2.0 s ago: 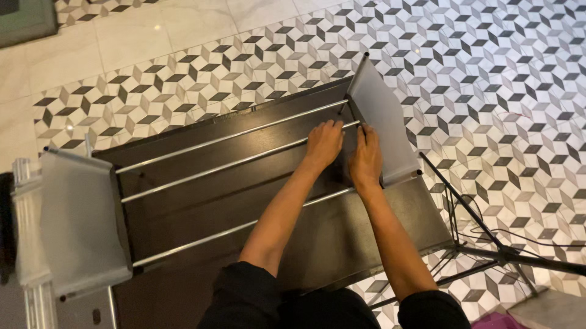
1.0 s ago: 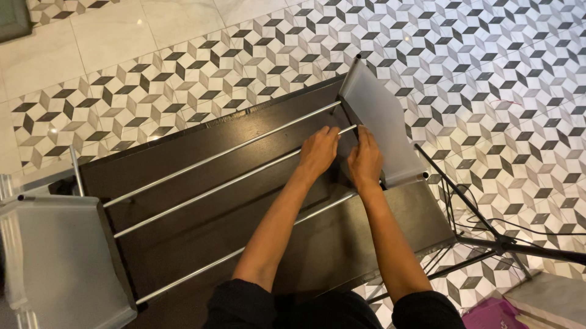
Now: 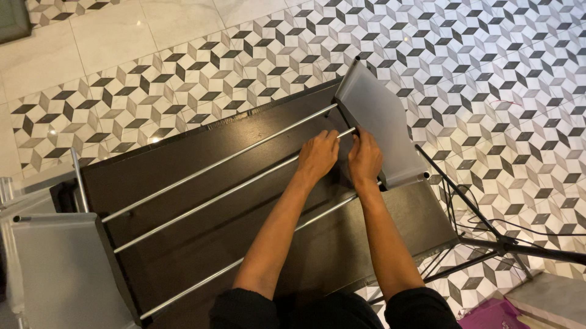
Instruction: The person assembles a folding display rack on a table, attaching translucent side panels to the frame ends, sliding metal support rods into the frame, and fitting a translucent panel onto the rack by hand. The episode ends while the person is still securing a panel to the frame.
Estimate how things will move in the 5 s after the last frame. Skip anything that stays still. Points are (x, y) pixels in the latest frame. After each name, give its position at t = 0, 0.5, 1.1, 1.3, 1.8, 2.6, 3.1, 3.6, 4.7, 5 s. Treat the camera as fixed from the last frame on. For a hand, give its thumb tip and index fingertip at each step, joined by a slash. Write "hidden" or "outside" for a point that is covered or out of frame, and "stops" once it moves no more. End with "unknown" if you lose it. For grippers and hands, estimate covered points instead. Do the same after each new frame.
rack frame with metal rods: (234, 189) (234, 189) (234, 190) (231, 194) (226, 223) (233, 204) stops
left hand: (338, 140)/(335, 140) (339, 142)/(336, 140) (338, 143)/(336, 142) (334, 139)/(331, 139) (321, 138)/(318, 138) (335, 142)/(331, 142) (335, 143)/(332, 144) (341, 140)/(330, 144) (339, 147)/(323, 154) (341, 142)/(325, 153)

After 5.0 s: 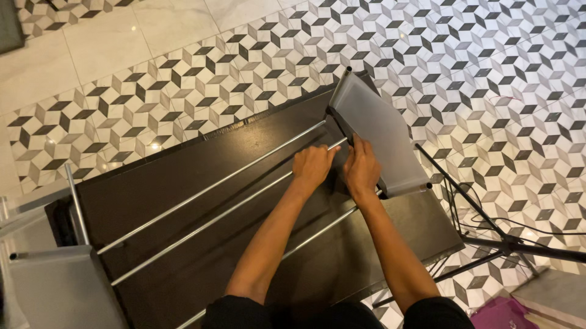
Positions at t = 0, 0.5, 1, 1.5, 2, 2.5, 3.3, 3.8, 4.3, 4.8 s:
rack frame with metal rods: (229, 211) (228, 217) (222, 223) (220, 230) (222, 228) (222, 228) (217, 216) stops
translucent side panel: (377, 133) (379, 140) (374, 137) (376, 138) (377, 139) (378, 139) (375, 142) (377, 143) stops
left hand: (340, 146)/(324, 157) (323, 134)/(314, 120) (319, 128)/(316, 126) (323, 126)/(317, 127) (324, 121)/(317, 123) (325, 121)/(317, 124) (326, 124)/(319, 122) (325, 123)/(319, 125) (321, 128)/(310, 131) (320, 127)/(310, 131)
right hand: (351, 148)/(354, 134) (347, 150)/(343, 134) (340, 143)/(332, 121) (337, 134)/(332, 119) (339, 132)/(335, 120) (339, 132)/(335, 120) (338, 133)/(335, 120) (339, 133)/(336, 122) (337, 134)/(336, 124) (336, 150)/(333, 127)

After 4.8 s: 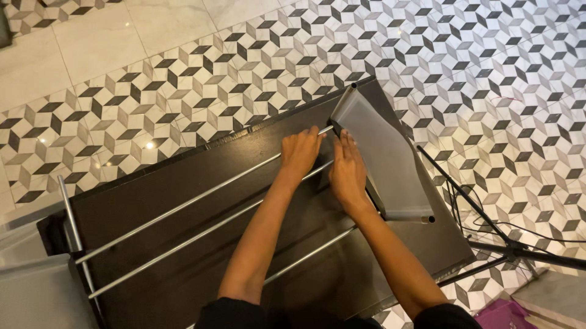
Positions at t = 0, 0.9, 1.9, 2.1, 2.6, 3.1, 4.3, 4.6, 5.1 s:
rack frame with metal rods: (212, 228) (209, 222) (212, 226) (212, 227) (212, 224) (210, 223) (218, 236) (246, 223) (246, 223)
translucent side panel: (383, 157) (383, 153) (388, 161) (388, 160) (388, 160) (383, 162) (394, 170) (423, 160) (423, 160)
left hand: (325, 134)/(314, 138) (325, 131)/(315, 134) (325, 139)/(310, 142) (325, 139)/(309, 143) (326, 135)/(312, 145) (322, 140)/(308, 144) (313, 158)/(297, 139) (265, 216)/(243, 198) (262, 242)/(233, 222)
right hand: (341, 159)/(339, 136) (320, 163)/(336, 133) (332, 159)/(345, 137) (331, 159)/(338, 151) (332, 158)/(338, 153) (332, 158)/(347, 134) (336, 161)/(341, 152) (327, 189)/(332, 166) (314, 230)/(318, 204)

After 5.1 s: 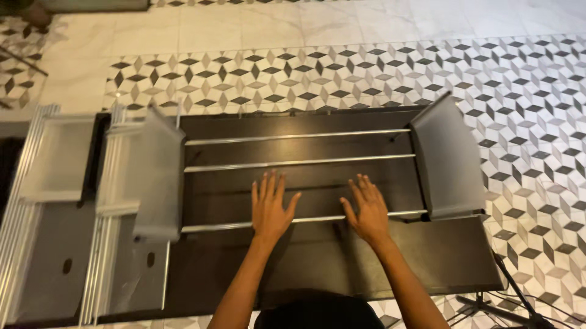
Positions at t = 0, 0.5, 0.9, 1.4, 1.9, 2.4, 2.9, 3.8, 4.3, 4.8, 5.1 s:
metal support rod: (168, 251) (168, 251) (168, 251) (168, 251) (168, 251) (168, 251) (168, 251) (168, 251) (168, 251) (152, 216) (166, 206)
left hand: (298, 193)/(281, 171) (297, 189)/(283, 171) (279, 221)/(266, 199) (268, 241)/(257, 214) (275, 296)/(262, 270) (274, 309)/(260, 286) (272, 311)/(261, 287) (179, 314)/(172, 287) (182, 311)/(159, 272) stops
right hand: (342, 199)/(351, 179) (345, 195)/(349, 181) (342, 208)/(349, 193) (311, 240)/(325, 219) (310, 280)/(317, 260) (316, 284)/(319, 264) (317, 278)/(321, 259) (227, 293)/(233, 279) (192, 287)/(197, 274) (175, 268)/(191, 260) (194, 258)/(201, 249)

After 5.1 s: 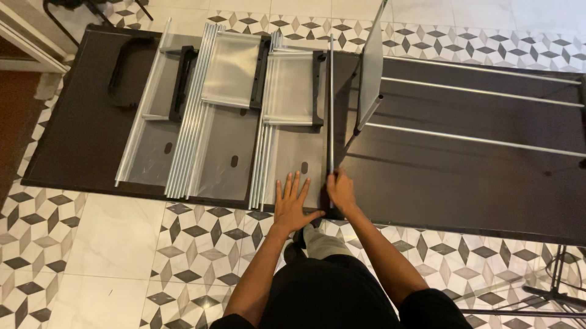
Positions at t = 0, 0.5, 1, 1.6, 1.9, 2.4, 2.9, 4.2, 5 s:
metal support rod: (331, 114) (322, 89) (323, 180) (385, 206) (467, 195) (497, 135) (554, 146) (572, 98) (519, 96)
left hand: (324, 215)/(308, 177) (316, 184)/(291, 158) (305, 172)/(311, 171) (322, 201)/(317, 189) (346, 215)/(341, 211) (382, 217)/(376, 220) (412, 211)/(399, 216) (428, 125)/(422, 118) (399, 111)/(396, 99)
right hand: (330, 172)/(334, 169) (354, 189)/(361, 200) (362, 195)/(364, 190) (382, 205)/(380, 196) (408, 203)/(422, 182) (394, 213)/(393, 195) (428, 208)/(428, 196) (467, 118)/(466, 109) (443, 103)/(444, 102)

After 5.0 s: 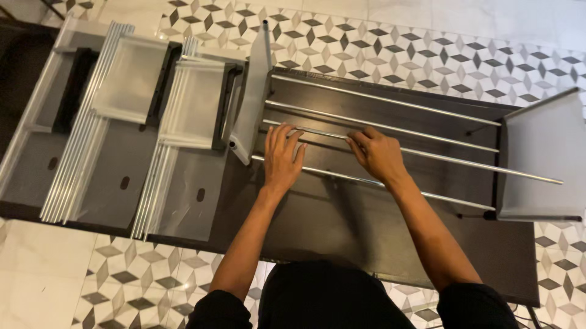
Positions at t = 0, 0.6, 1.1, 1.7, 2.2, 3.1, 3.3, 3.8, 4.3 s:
metal support rod: (407, 151) (393, 150) (389, 151) (386, 153) (385, 154) stops
left hand: (304, 144)/(301, 131) (290, 159)/(271, 143) (291, 159)/(272, 151) (291, 159)/(272, 152) (290, 158)/(273, 153) (288, 158)/(271, 150) (289, 160)/(270, 148) (288, 157)/(264, 139) (288, 153)/(268, 140)
right hand: (348, 141)/(352, 139) (341, 146)/(343, 142) (340, 146)/(341, 141) (338, 148)/(340, 143) (338, 149)/(340, 144) (333, 147)/(336, 145) stops

